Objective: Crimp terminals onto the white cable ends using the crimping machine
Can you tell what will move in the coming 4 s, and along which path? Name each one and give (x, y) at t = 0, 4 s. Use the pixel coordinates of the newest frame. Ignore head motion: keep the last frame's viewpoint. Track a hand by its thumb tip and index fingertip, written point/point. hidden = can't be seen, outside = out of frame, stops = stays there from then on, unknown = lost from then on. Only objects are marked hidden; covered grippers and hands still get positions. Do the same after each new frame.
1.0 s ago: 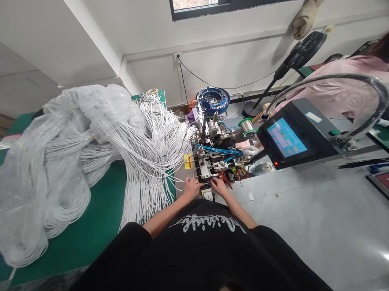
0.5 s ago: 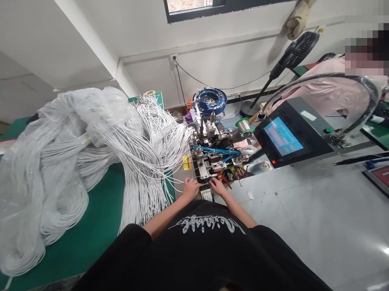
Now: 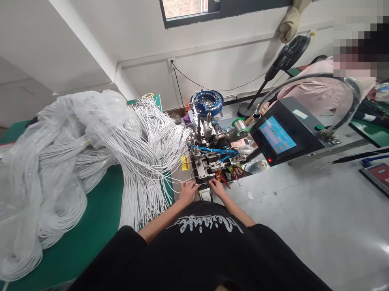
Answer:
right hand: (210, 182)/(211, 185) outside

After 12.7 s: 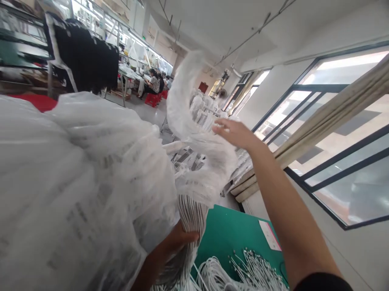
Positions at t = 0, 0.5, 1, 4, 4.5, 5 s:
looped white cable bundle in plastic wrap: (201, 174) (183, 173) (173, 172) hidden (185, 155) hidden
right hand: (218, 124)/(214, 121) (202, 258)/(203, 246) outside/(182, 290) (186, 162)/(186, 156) (199, 212)/(199, 204) unknown

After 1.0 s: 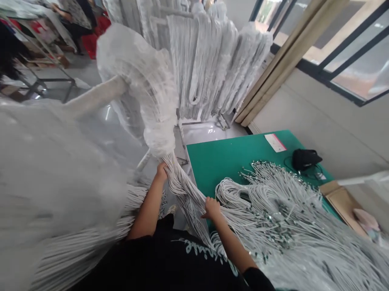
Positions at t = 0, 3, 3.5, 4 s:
looped white cable bundle in plastic wrap: (158, 129) hidden (150, 104) hidden
right hand: (203, 217)/(208, 202) (158, 111)/(155, 104) (194, 156)/(194, 148) unknown

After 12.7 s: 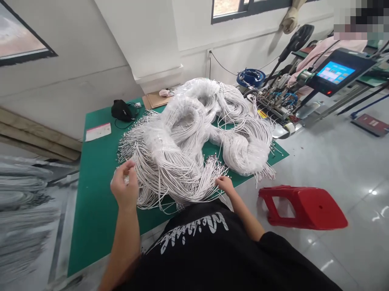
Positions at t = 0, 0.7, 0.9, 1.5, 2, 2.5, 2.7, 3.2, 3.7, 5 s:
right hand: (217, 181)/(216, 185) (216, 172)/(215, 178) (213, 170)/(211, 171) (211, 164)/(207, 170) (203, 186)/(204, 188) (198, 190)/(198, 179) (198, 195)/(196, 184) (205, 194)/(203, 196) (217, 181)/(214, 178) (215, 165)/(215, 168)

